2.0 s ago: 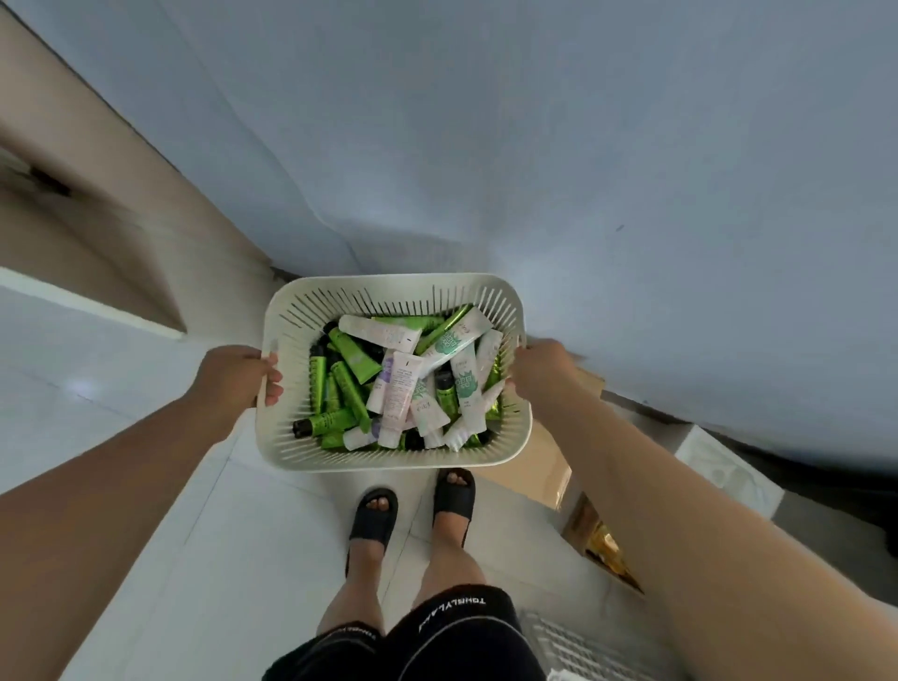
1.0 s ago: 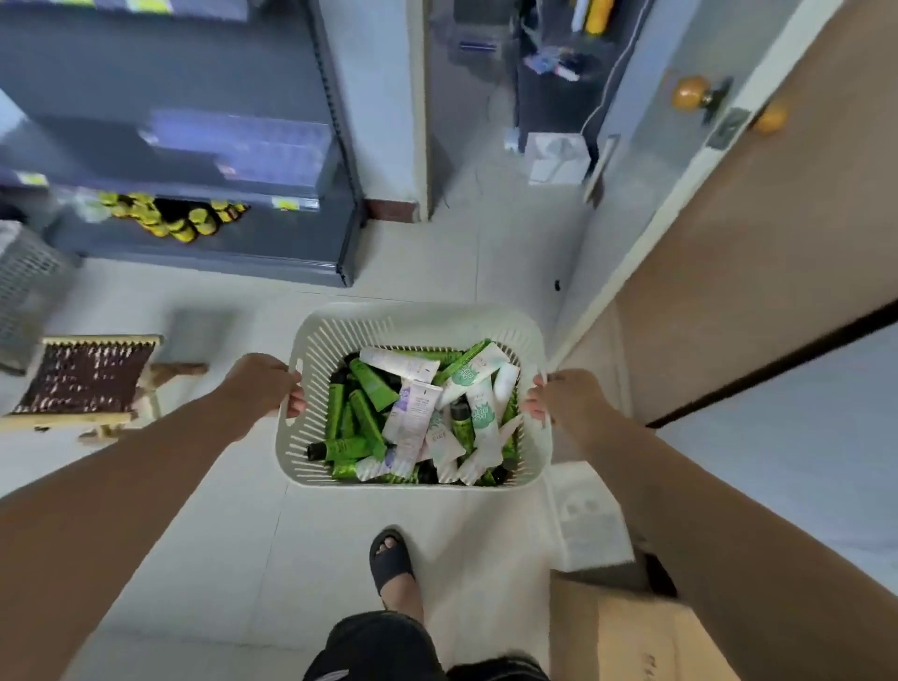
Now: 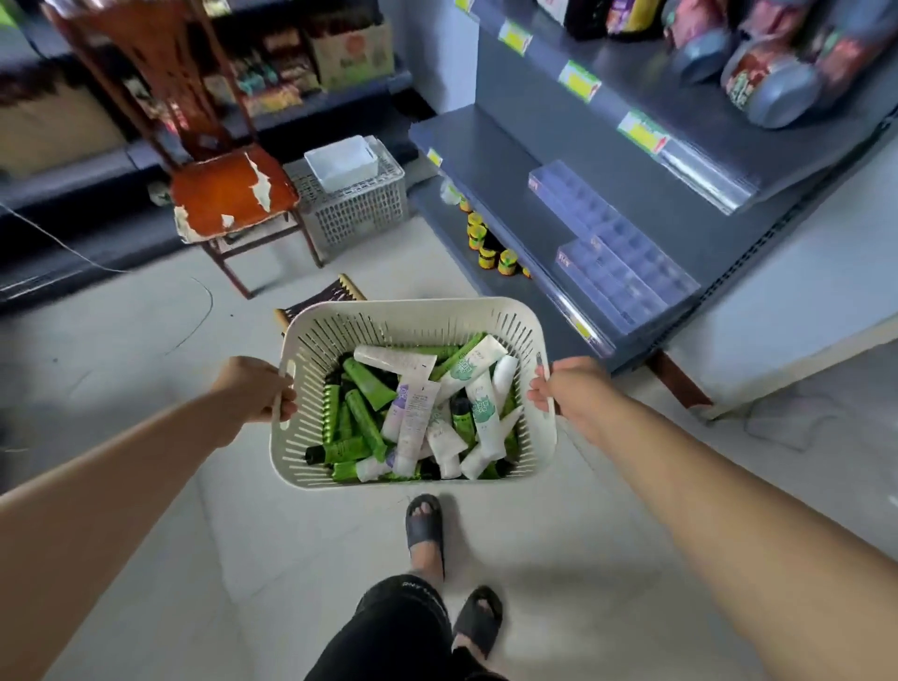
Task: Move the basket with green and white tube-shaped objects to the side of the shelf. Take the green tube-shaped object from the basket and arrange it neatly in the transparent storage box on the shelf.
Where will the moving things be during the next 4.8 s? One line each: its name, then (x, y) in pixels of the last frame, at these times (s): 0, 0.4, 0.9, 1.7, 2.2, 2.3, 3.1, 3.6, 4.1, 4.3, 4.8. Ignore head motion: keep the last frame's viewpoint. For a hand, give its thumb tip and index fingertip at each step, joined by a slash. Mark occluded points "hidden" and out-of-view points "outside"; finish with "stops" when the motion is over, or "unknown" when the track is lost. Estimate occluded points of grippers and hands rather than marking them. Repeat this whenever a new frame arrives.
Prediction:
white slotted plastic basket: (413, 395) (382, 265) (371, 156) (350, 134) (370, 188) (372, 195) (367, 212) (373, 203) stops
green tube with black cap: (369, 383) (369, 383) (369, 383) (369, 383) (369, 383) (369, 383) (369, 383) (369, 383) (366, 247) (363, 247) (359, 203)
left hand: (284, 388)/(282, 389) (277, 283)/(279, 286) (286, 187)/(289, 191) (296, 162)/(301, 164) (327, 217)/(330, 214) (329, 222)/(332, 220) (336, 220)/(335, 222) (355, 235)/(359, 234) (360, 248)/(364, 243) (359, 244)/(363, 241) (359, 200)/(356, 201)
right hand: (546, 385)/(536, 381) (485, 261)/(482, 258) (449, 158)/(444, 155) (402, 131)/(403, 137) (411, 182)/(412, 183) (412, 189)/(412, 190) (404, 203)/(401, 199) (392, 214)/(386, 216) (398, 232)/(389, 230) (398, 231)/(391, 232) (399, 198)/(402, 195)

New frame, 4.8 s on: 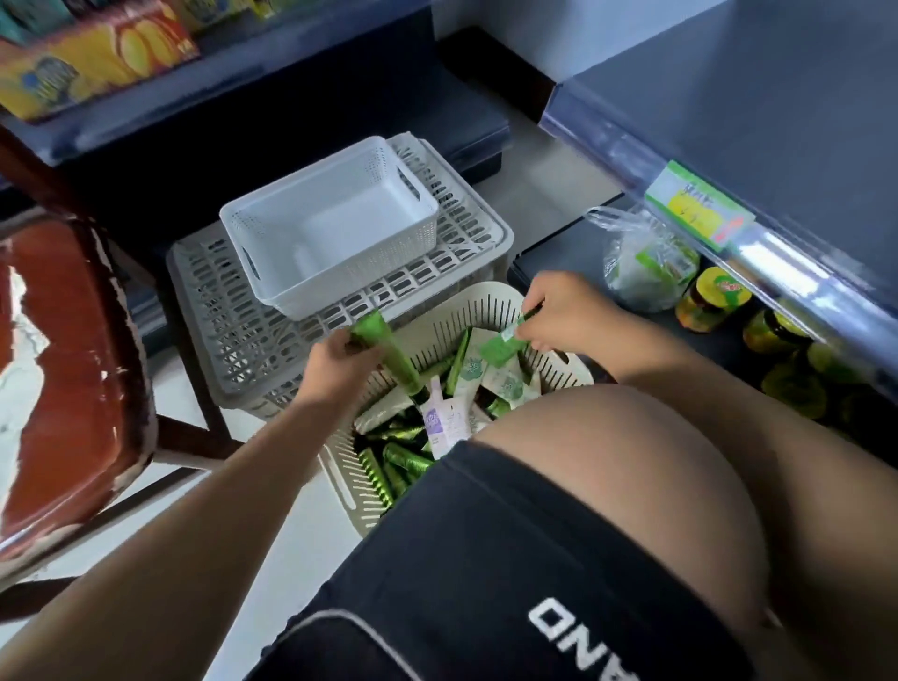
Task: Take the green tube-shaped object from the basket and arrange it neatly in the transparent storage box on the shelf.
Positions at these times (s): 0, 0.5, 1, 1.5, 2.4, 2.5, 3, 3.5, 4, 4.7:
green tube with black cap: (391, 357) (473, 61) hidden hidden hidden hidden hidden hidden hidden hidden
green tube with black cap: (505, 344) (813, 63) hidden hidden hidden hidden hidden hidden hidden hidden
left hand: (389, 349)/(381, 348) (475, 37)/(436, 80) unknown
right hand: (521, 335)/(529, 322) (855, 150)/(823, 145) unknown

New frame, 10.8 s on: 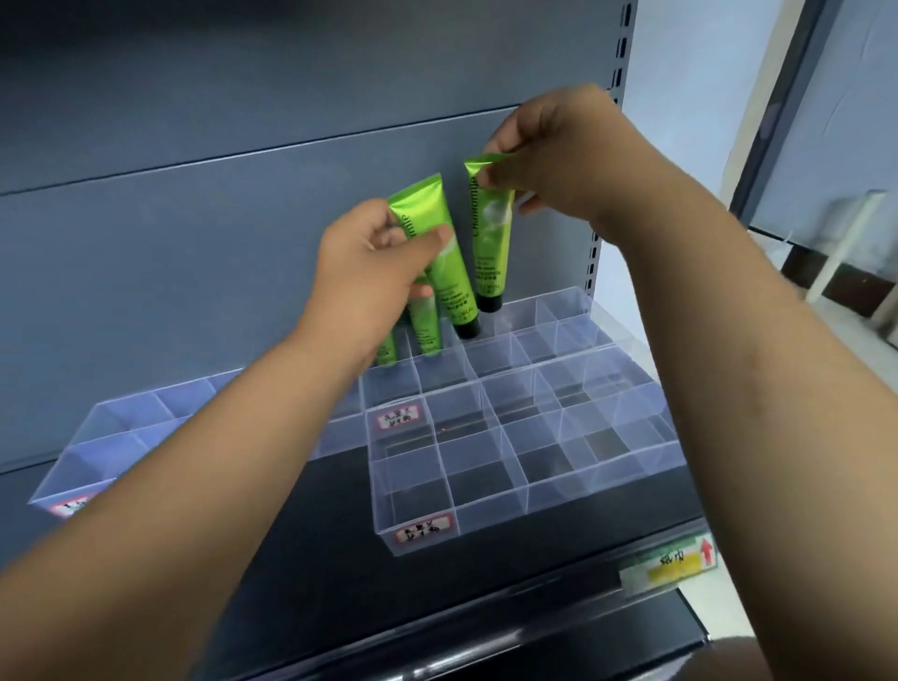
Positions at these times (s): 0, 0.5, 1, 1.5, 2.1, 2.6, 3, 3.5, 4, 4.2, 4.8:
green tube with black cap: (438, 256) (480, 239) (485, 265) (482, 286) (474, 297) (471, 299) (474, 295) (461, 317) stops
green tube with black cap: (491, 232) (522, 253) (529, 258) (528, 277) (524, 290) (526, 290) (527, 287) hidden hidden hidden hidden
left hand: (446, 235)/(421, 245) (499, 217)/(474, 209) (502, 241)/(483, 233) (490, 270)/(479, 253) (481, 279)/(471, 260) (469, 270)/(463, 251) (470, 261)/(454, 245) (370, 249)/(325, 235) outside unknown
right hand: (486, 175)/(494, 171) (515, 207)/(511, 200) (523, 216)/(518, 210) (520, 238)/(519, 231) (515, 256)/(511, 248) (526, 248)/(510, 242) (524, 233)/(506, 230) (439, 222)/(462, 222) outside unknown

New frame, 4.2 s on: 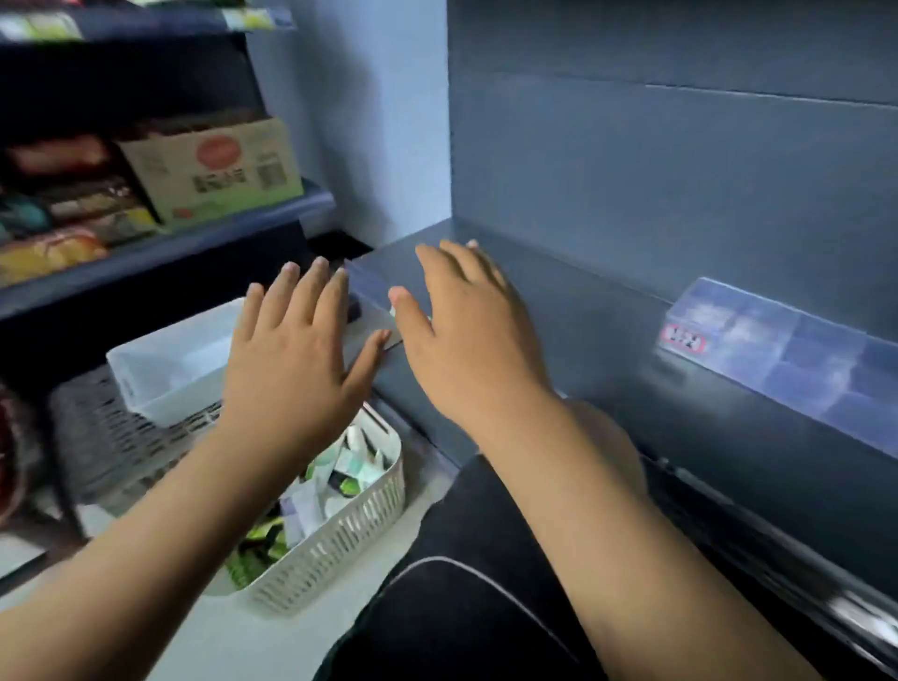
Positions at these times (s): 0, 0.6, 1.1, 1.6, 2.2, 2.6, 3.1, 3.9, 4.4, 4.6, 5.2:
green tube with black cap: hidden hidden hidden hidden hidden (252, 475) (265, 406) (377, 291) (582, 248) (740, 263) outside
green tube with black cap: hidden hidden hidden hidden (330, 458) (340, 448) (300, 385) (402, 268) (636, 219) (859, 238) outside
left hand: (377, 334)/(332, 281) (237, 465)/(211, 463) (272, 479)/(262, 514) (250, 544)/(255, 523) (249, 529)/(253, 527) (239, 483)/(234, 500) (271, 413)/(273, 412) (372, 277)/(388, 282) (603, 238)/(586, 217) (762, 256)/(752, 239) outside
right hand: (402, 288)/(429, 252) (310, 461)/(324, 431) (339, 478)/(345, 477) (334, 489)/(340, 473) (329, 465)/(336, 465) (345, 435)/(353, 440) (318, 394)/(315, 404) (407, 308)/(397, 294) (615, 271)/(618, 240) (785, 292)/(784, 265) outside

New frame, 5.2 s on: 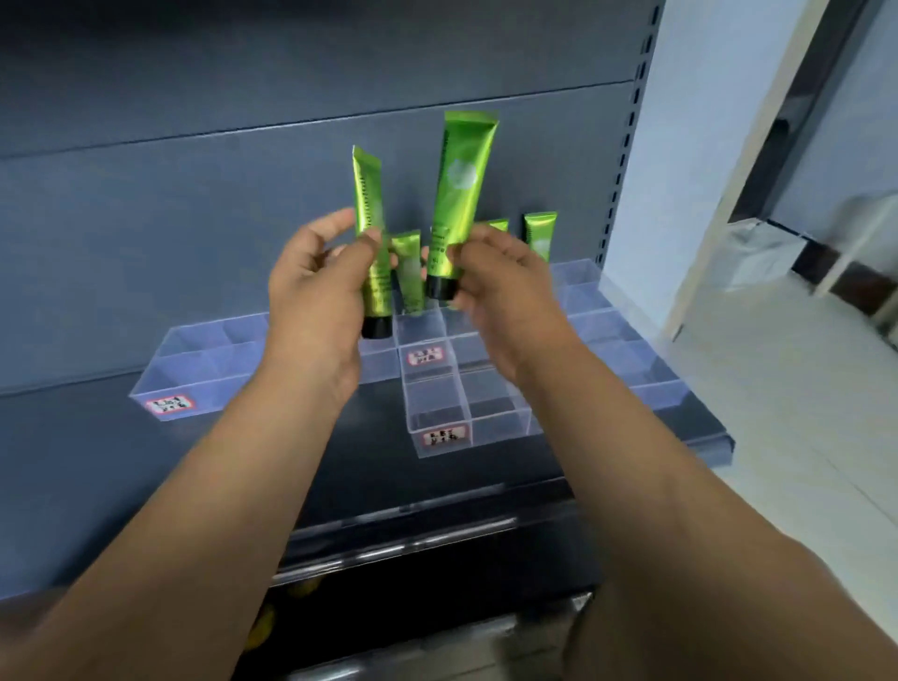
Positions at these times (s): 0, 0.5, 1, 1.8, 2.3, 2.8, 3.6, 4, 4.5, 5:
green tube with black cap: (372, 243) (525, 223) (570, 181) (576, 219) (572, 236) (586, 238) (595, 225) (586, 238) (587, 251) (589, 255)
green tube with black cap: (459, 204) (621, 207) (589, 232) (584, 243) (581, 247) (581, 214) stops
left hand: (374, 237)/(363, 223) (523, 230)/(517, 216) (577, 171)/(557, 167) (586, 210)/(554, 212) (578, 226)/(557, 228) (590, 230)/(587, 226) (585, 241)/(579, 225) (571, 257)/(569, 241) (565, 266)/(571, 248) (562, 273)/(572, 251)
right hand: (450, 254)/(441, 244) (596, 236)/(601, 232) (585, 245)/(594, 237) (581, 264)/(590, 240) (581, 267)/(590, 241) (603, 243)/(616, 222) (602, 234)/(599, 226) (592, 249)/(595, 243) (595, 262)/(599, 253) (595, 264)/(601, 255)

